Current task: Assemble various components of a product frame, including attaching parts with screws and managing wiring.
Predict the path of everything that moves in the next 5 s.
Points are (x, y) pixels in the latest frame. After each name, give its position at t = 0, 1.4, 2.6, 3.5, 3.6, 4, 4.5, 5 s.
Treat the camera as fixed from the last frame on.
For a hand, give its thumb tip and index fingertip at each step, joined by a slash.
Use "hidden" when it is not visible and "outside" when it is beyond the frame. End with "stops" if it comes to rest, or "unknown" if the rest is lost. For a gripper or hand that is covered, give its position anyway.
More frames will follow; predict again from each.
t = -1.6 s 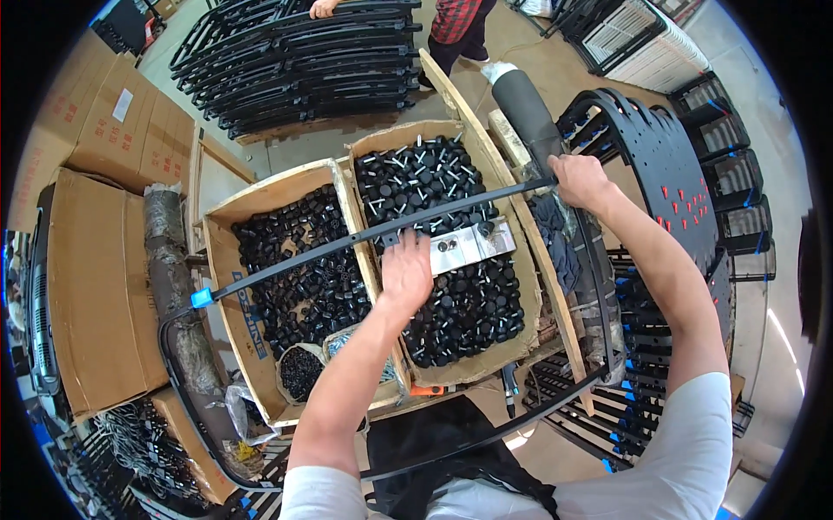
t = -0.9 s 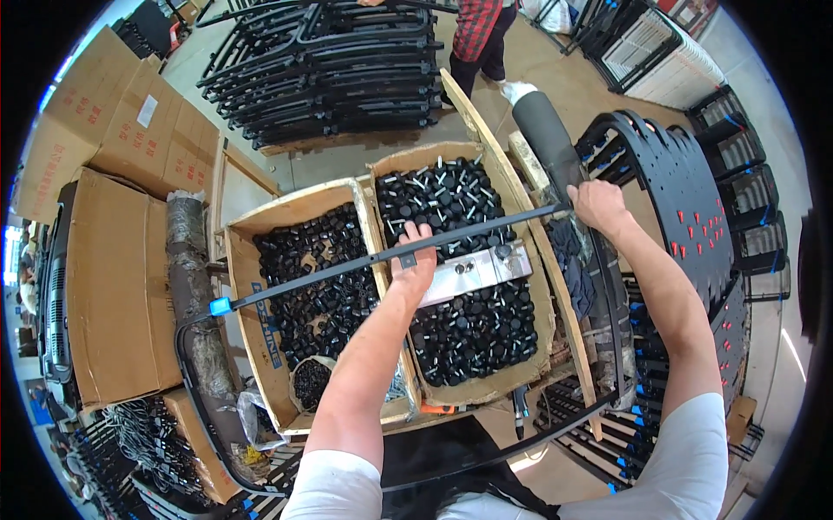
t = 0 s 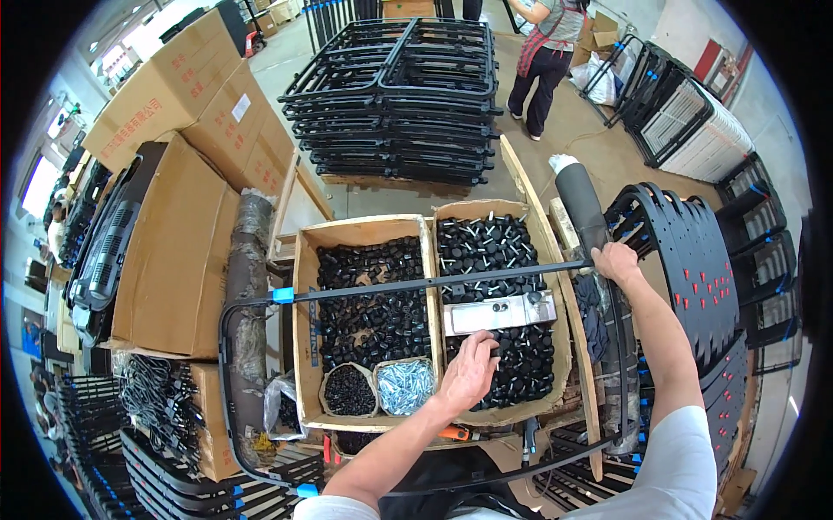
black tubular metal frame with blue clips: (416, 283) (375, 290) (375, 290) (383, 291) (375, 292) (370, 291) stops
black knob with threaded stud: (492, 348) (428, 371) (401, 459) hidden hidden hidden hidden hidden
black knob with threaded stud: hidden (444, 354) (437, 249) (435, 261) hidden hidden hidden hidden
left hand: (496, 362)/(495, 346) (431, 374)/(423, 361) (402, 467)/(406, 448) (457, 503)/(470, 491) (457, 500)/(469, 488) (459, 493)/(468, 483) (472, 492)/(472, 478) (470, 494)/(481, 484)
right hand: (595, 254)/(610, 258) (451, 364)/(442, 345) (425, 260)/(448, 252) (435, 266)/(434, 257) (428, 266)/(438, 255) (430, 261)/(450, 251) (443, 273)/(456, 255) (454, 257)/(456, 249)

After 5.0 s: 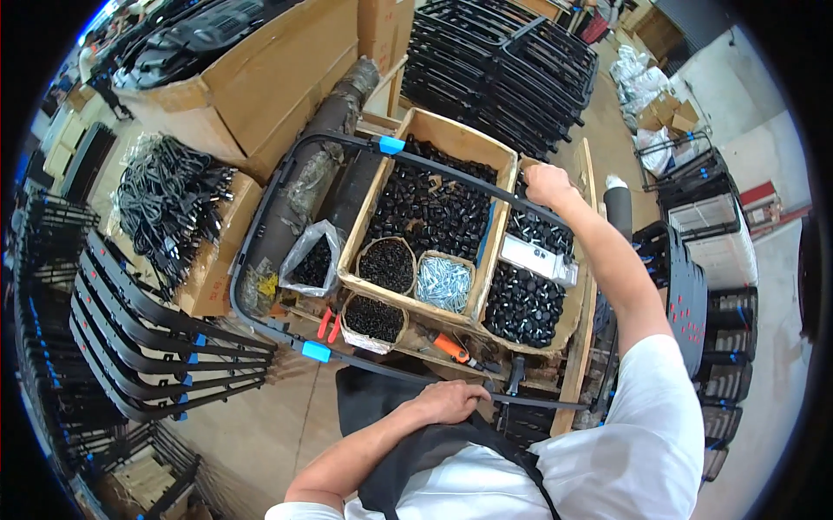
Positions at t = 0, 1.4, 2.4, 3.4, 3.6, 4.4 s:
black tubular metal frame with blue clips: (462, 178) (459, 174) (480, 184) stops
bundled black power cord: hidden hidden (158, 204) (72, 204) (273, 252) (333, 307)
left hand: (477, 405)/(485, 401) (472, 410)/(482, 395) (161, 174)/(162, 179) (86, 205)/(92, 192) (273, 303)/(280, 288) (334, 325)/(330, 322)
right hand: (537, 193)/(538, 190) (522, 200)/(524, 192) (481, 393)/(498, 391) (503, 399)/(509, 389) (498, 407)/(504, 392) (497, 404)/(502, 401)

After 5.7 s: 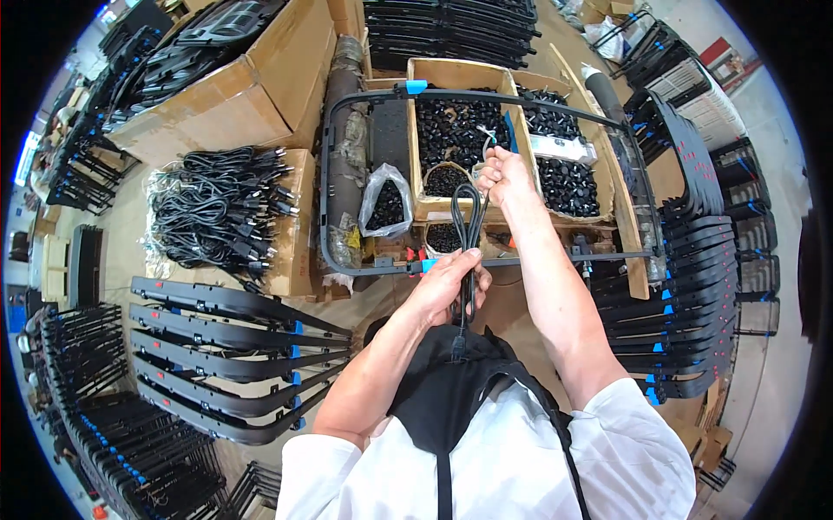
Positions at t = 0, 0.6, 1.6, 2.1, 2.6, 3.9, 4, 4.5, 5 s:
bundled black power cord: (466, 253) (519, 269) (508, 310) (457, 308) (414, 321) (395, 323) (395, 323) (393, 323) (399, 319)
left hand: (475, 248)/(479, 271) (539, 279)/(538, 301) (453, 303)/(419, 262) (428, 307)/(401, 273) (392, 292)/(372, 289) (375, 286)/(377, 299) stops
right hand: (495, 146)/(487, 152) (559, 122)/(553, 123) (522, 314)/(504, 330) (471, 319)/(455, 332) (426, 329)/(415, 340) (398, 322)/(394, 333) stops

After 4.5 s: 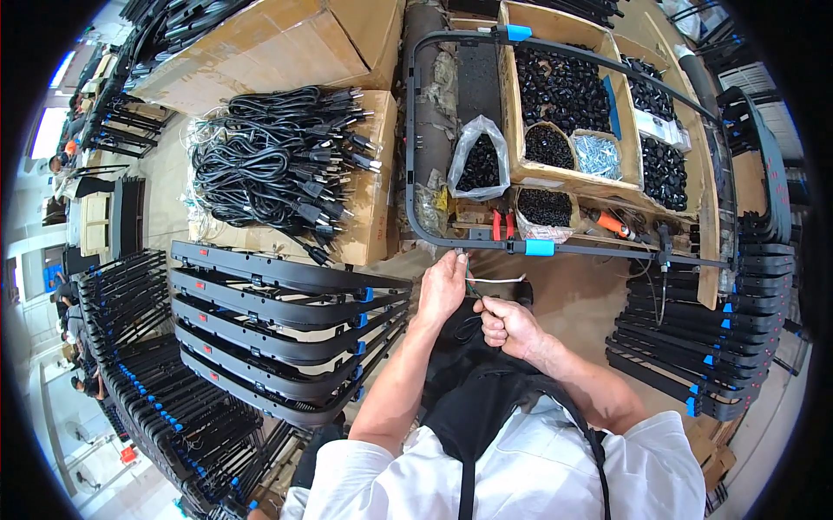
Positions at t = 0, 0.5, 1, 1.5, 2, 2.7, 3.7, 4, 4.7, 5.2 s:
bundled black power cord: (478, 298) (484, 293) (477, 296) (472, 297) (467, 301) (475, 298) (455, 288) (460, 274) (455, 224) (458, 227)
left hand: (462, 254)/(463, 260) (457, 257)/(465, 262) (457, 257)/(463, 262) (457, 261)/(454, 267) (457, 262)/(462, 271) (458, 260)/(466, 273) (455, 305)/(463, 304) (453, 305)/(461, 300) (460, 260)/(467, 262) (460, 259)/(466, 261)

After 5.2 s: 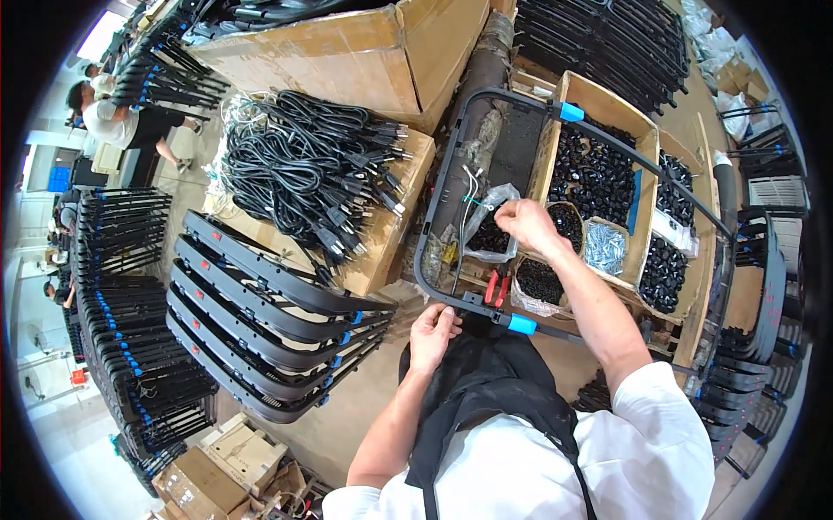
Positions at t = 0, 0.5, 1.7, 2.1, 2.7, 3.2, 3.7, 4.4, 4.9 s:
bundled black power cord: (457, 279) (474, 286) (475, 284) (461, 295) (463, 302) (467, 293) (462, 298) (480, 306) (462, 304)
red-handled pliers: (497, 286) (497, 286) (497, 286) (497, 286) hidden hidden hidden (523, 275) (476, 333)
small black cord clip: hidden hidden (480, 338) (454, 309) (437, 310) (439, 312) (434, 315) (459, 317) (449, 322)
left hand: (449, 310)/(455, 312) (457, 308)/(462, 309) (455, 304)/(460, 307) (451, 302)/(454, 306) (441, 315)/(441, 308) (441, 315)/(443, 308) (440, 315)/(444, 314) (430, 327)/(433, 326) (447, 322)/(454, 324)
right hand: (494, 223)/(494, 224) (495, 233)/(503, 233) (483, 341)/(482, 333) (460, 302)/(454, 301) (442, 320)/(437, 307) (451, 316)/(447, 306) (439, 320)/(435, 315) (481, 298)/(496, 281) (472, 344)/(483, 336)

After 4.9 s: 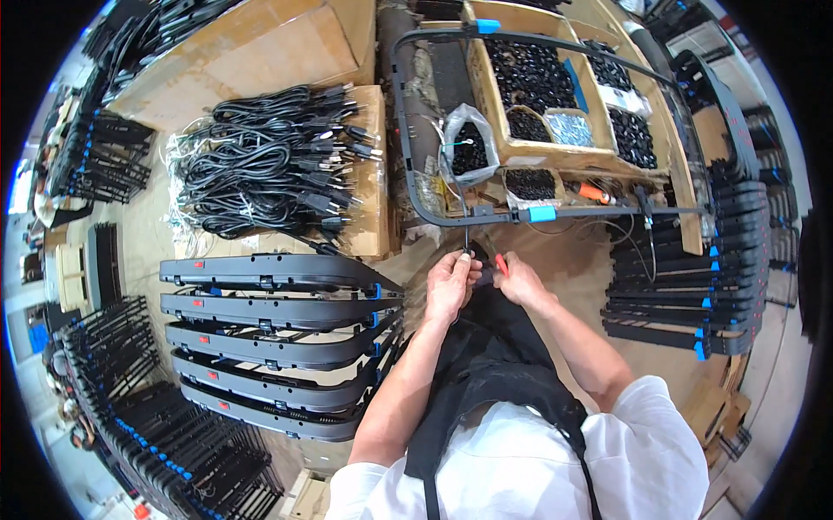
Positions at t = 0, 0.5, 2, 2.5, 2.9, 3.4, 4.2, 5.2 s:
black tubular metal frame with blue clips: (573, 47) (573, 47) (566, 58) (568, 57) (559, 37) (574, 43) stops
bundled black power cord: (467, 247) (475, 247) (458, 276) (448, 282) (457, 265) (487, 239) (487, 239) hidden
red-handled pliers: (495, 264) (485, 277) (466, 259) (472, 256) (485, 233) (488, 215) (537, 183) hidden
small black cord clip: (469, 256) (468, 257) (464, 230) hidden hidden hidden hidden hidden
black vented plastic cover: hidden hidden hidden hidden hidden outside hidden (439, 122)
left hand: (467, 255)/(473, 256) (466, 255)/(473, 259) (465, 186)/(450, 193) (469, 185)/(453, 194) (457, 190)/(449, 185) (346, 52)/(340, 62) unknown
right hand: (499, 272)/(504, 261) (498, 303)/(497, 259) (460, 288)/(472, 241) (476, 283)/(474, 248) (476, 246)/(484, 243) (484, 230)/(485, 232) (618, 161)/(608, 139) (448, 123)/(448, 127)

